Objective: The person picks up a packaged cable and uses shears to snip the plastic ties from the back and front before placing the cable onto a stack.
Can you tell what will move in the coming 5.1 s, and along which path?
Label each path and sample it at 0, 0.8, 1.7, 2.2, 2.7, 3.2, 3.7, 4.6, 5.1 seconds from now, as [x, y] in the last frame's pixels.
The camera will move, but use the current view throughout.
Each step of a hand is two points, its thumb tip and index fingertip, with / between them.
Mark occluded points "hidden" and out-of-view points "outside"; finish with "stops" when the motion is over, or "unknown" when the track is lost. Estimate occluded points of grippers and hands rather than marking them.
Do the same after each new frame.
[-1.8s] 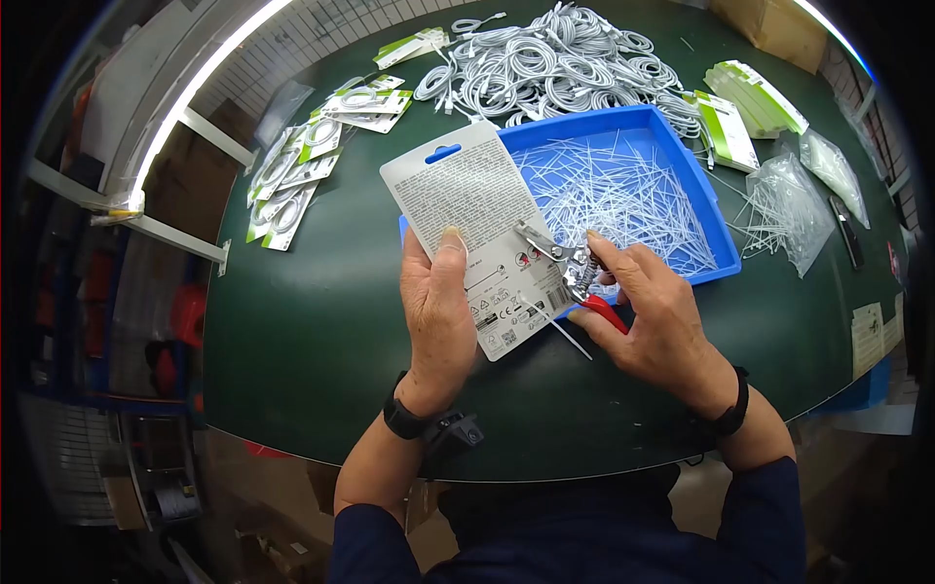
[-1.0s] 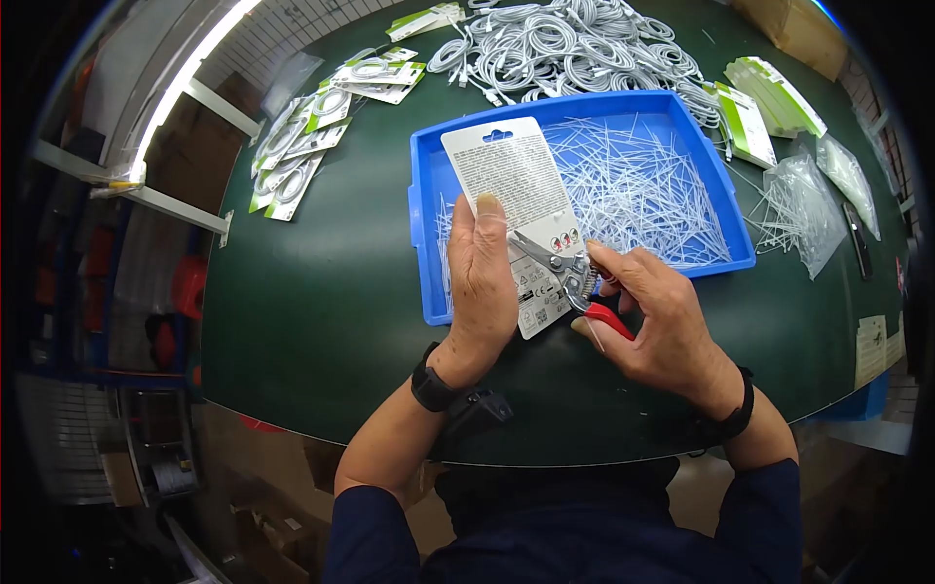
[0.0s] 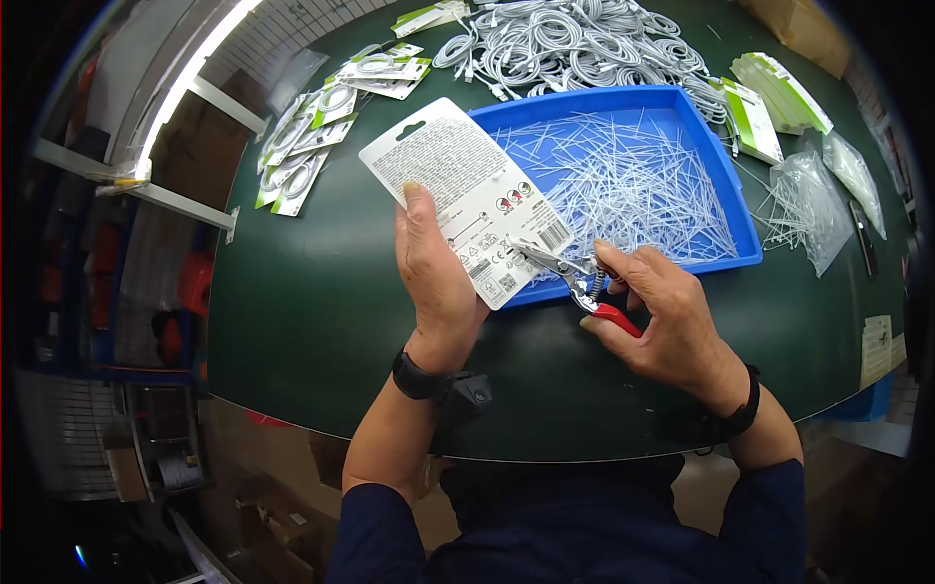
red-handled metal shears: [580, 277] [585, 278] [560, 324] [572, 300] [570, 304] [582, 296] [601, 270] [667, 210] [654, 213]
white USB cable on green-and-white card: [465, 203] [486, 199] [395, 250] [418, 256] [435, 255] [440, 252] [520, 298] [383, 348] [278, 449]
left hand: [408, 187]/[449, 159] [449, 174]/[468, 158] [414, 156]/[442, 236] [441, 171]/[464, 245] [456, 189]/[487, 243] [456, 181]/[484, 252] [516, 218]/[564, 238] [307, 272]/[404, 331] [216, 432]/[245, 430]
right hand: [594, 323]/[597, 244] [595, 320]/[602, 253] [582, 371]/[572, 295] [595, 342]/[590, 265] [603, 334]/[588, 266] [613, 330]/[600, 268] [557, 311]/[591, 268] [621, 264]/[632, 234] [627, 249]/[631, 218]

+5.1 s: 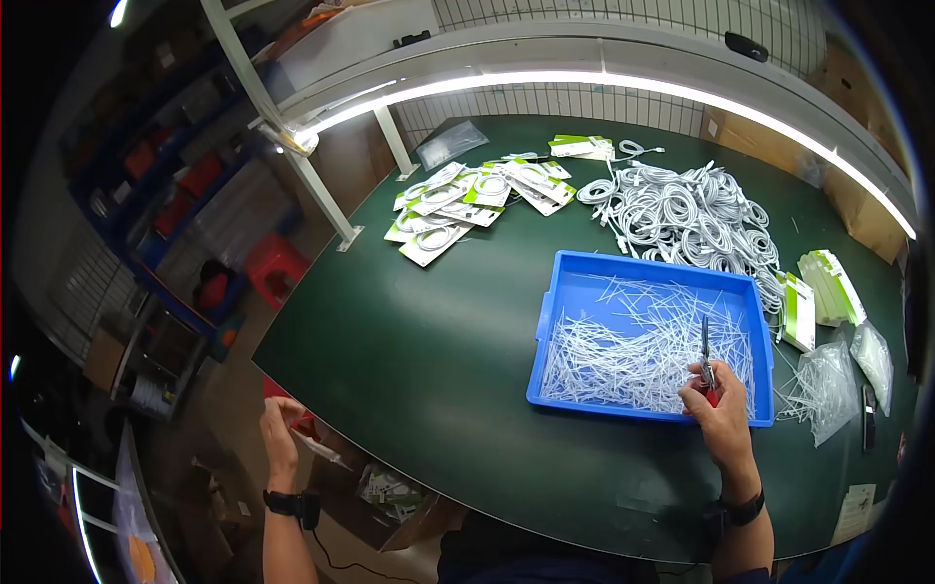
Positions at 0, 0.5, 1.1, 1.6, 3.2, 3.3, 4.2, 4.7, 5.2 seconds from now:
red-handled metal shears: [709, 372] [755, 351] [751, 353] [743, 362] hidden hidden [693, 373] [691, 376] [679, 391]
white USB cable on green-and-white card: hidden hidden hidden [510, 222] hidden hidden [651, 361] [657, 381] [644, 395]
bunch of carded USB cables: [538, 182] [538, 182] [535, 201] [499, 273] hidden hidden [491, 293] stops
left hand: [268, 398]/[294, 412] [512, 174]/[501, 156] [537, 179]/[532, 173] [503, 240]/[503, 216] unknown
right hand: [684, 392]/[692, 372] [745, 367]/[736, 341] [732, 370]/[734, 348] [721, 376]/[727, 348] unknown

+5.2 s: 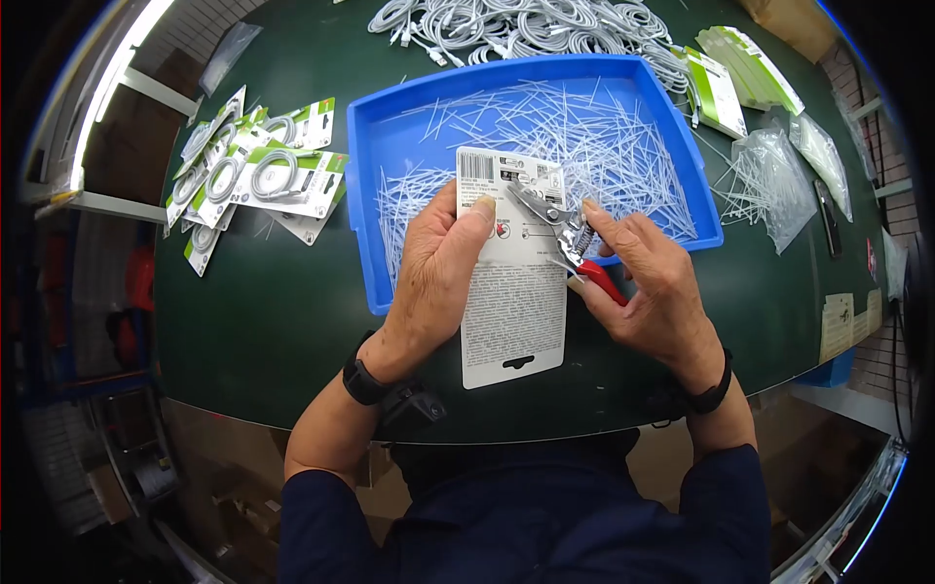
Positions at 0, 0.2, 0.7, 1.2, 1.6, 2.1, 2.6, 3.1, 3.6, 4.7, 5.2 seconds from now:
red-handled metal shears: [570, 234] [557, 244] [545, 254] [546, 248] [529, 273] [529, 272] [573, 235] [488, 264] [460, 260] [525, 215] [518, 196]
white USB cable on green-and-white card: [511, 264] [495, 272] [450, 242] [462, 237] [469, 229] [482, 227] [483, 196] [333, 236] [355, 249] [456, 266] [484, 268]
left hand: [486, 201]/[516, 187] [461, 205]/[491, 190] [400, 184]/[427, 160] [412, 182]/[441, 154] [422, 183]/[442, 157] [439, 187]/[457, 158] [460, 174]/[452, 138] [326, 165]/[366, 164] [357, 150]/[404, 187] [489, 202]/[510, 192] [515, 208]/[518, 202]
right hand: [582, 281]/[585, 200] [573, 292]/[571, 216] [565, 304]/[558, 222] [560, 300]/[564, 223] [550, 323]/[547, 239] [546, 322]/[544, 246] [579, 290]/[589, 204] [531, 336]/[514, 224] [501, 339]/[481, 227] [496, 276]/[516, 205] [489, 238]/[511, 202]

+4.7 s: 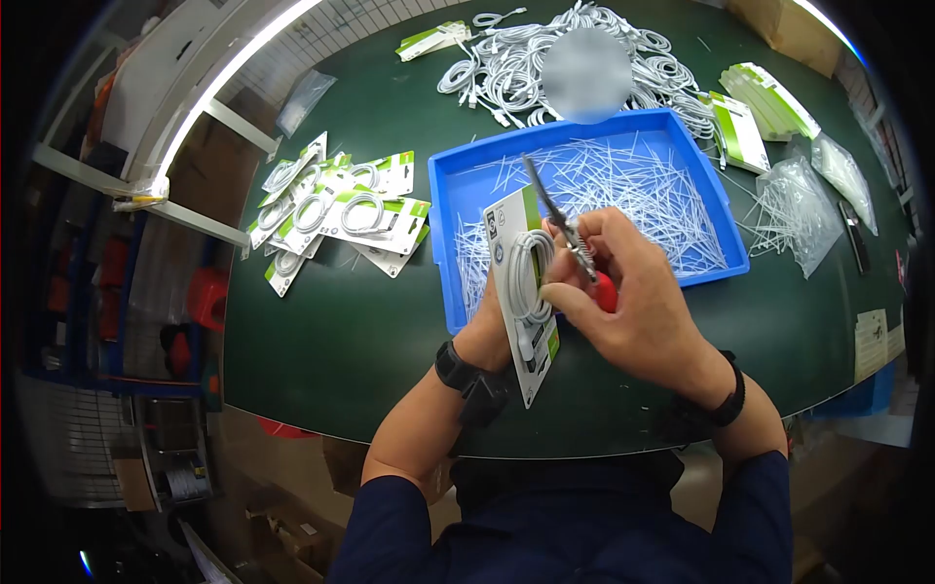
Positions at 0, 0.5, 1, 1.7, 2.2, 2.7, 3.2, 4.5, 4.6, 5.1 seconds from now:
red-handled metal shears: [576, 244] [571, 232] [596, 223] [633, 216] [631, 218] [646, 219] [626, 224] [586, 258] [574, 268] [571, 273]
white USB cable on green-and-white card: [523, 292] [546, 296] [547, 298] [333, 416] hidden hidden hidden hidden hidden hidden
white USB cable on green-and-white card: [374, 219] [374, 219] [374, 219] [374, 219] [374, 219] [378, 217] [356, 176] [516, 228] [519, 227] [529, 229]
left hand: [550, 240]/[566, 233] [570, 246]/[572, 242] [554, 233]/[570, 235] [282, 374]/[328, 383] [263, 372]/[271, 373] [366, 247]/[371, 211] [346, 198]/[339, 177] [486, 205]/[500, 185] [485, 203]/[504, 186] [501, 207]/[521, 188]
right hand: [555, 290]/[569, 237] [550, 264]/[566, 237] [554, 276]/[568, 251] [621, 239]/[630, 214] [620, 253]/[635, 198] [634, 246]/[640, 192] [617, 261]/[627, 190] [592, 301]/[595, 233] [588, 309]/[585, 239] [587, 312]/[581, 246]

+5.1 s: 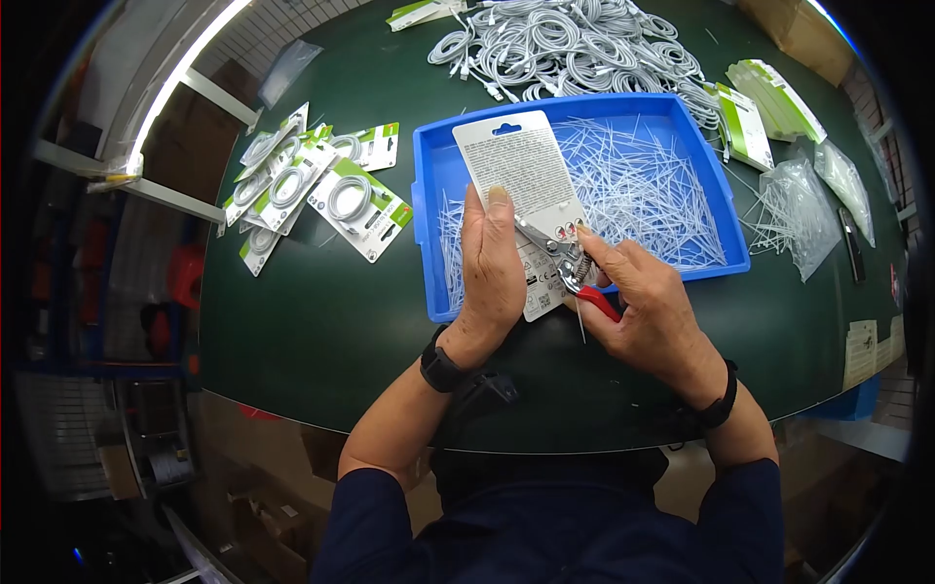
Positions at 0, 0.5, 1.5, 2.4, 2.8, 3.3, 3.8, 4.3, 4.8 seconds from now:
red-handled metal shears: [567, 261] [578, 263] [568, 270] [620, 231] [556, 301] [549, 312] [539, 317] [551, 317] [564, 291]
white USB cable on green-and-white card: [523, 210] [459, 191] [476, 201] [451, 140] [404, 239] [397, 248] [413, 250] [405, 251] [397, 258]
left hand: [493, 185]/[516, 165] [411, 175]/[440, 153] [431, 188]/[459, 162] [419, 145]/[438, 133] [422, 163]/[444, 223] [421, 161]/[435, 230] [422, 167]/[451, 238] [415, 164]/[448, 239] [398, 175]/[427, 228]
right hand: [581, 305]/[580, 232] [591, 304]/[592, 232] [581, 312]/[582, 246] [612, 279]/[622, 201] [576, 345]/[563, 270] [570, 355]/[556, 287] [570, 351]/[548, 286] [575, 350]/[562, 291] [582, 319]/[573, 263]

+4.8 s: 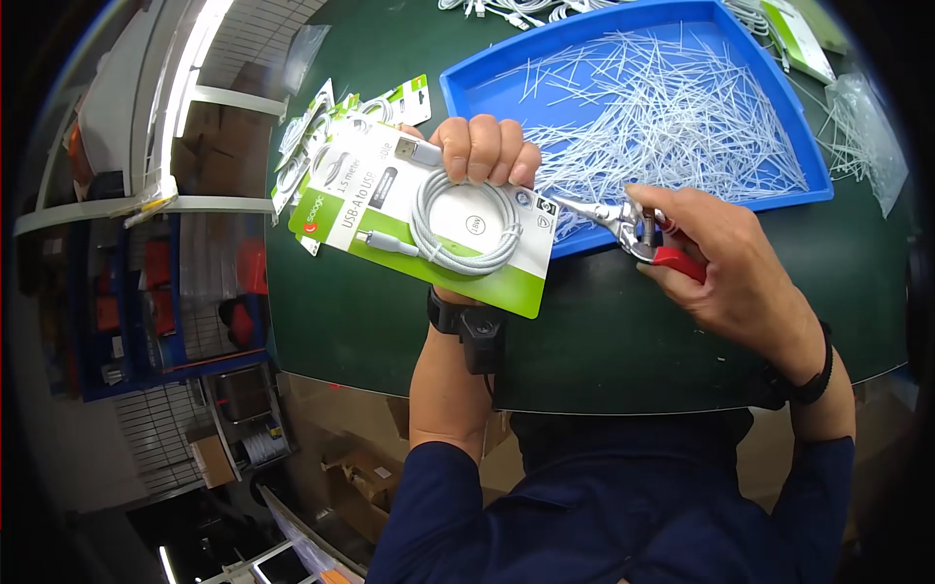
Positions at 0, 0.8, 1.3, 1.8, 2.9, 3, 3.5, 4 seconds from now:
red-handled metal shears: [630, 229] [639, 257] [663, 294] [657, 220] [652, 231] [648, 229] [652, 228] [665, 276]
white USB cable on green-and-white card: [427, 216] [501, 229] [472, 244] [512, 297] [480, 244] [482, 243] [489, 252] [498, 229]
left hand: [411, 126]/[453, 177] [493, 150]/[524, 192] [466, 158]/[526, 216] [460, 212]/[538, 246] [468, 150]/[524, 216] [469, 152]/[524, 215] [467, 149]/[535, 224] [487, 149]/[518, 202]
right hand: [654, 262]/[635, 195] [589, 258]/[612, 228] [599, 278]/[614, 257] [591, 278]/[611, 235] [607, 271]/[608, 238] [606, 269]/[609, 237] [614, 270]/[618, 247] [622, 276]/[621, 245]

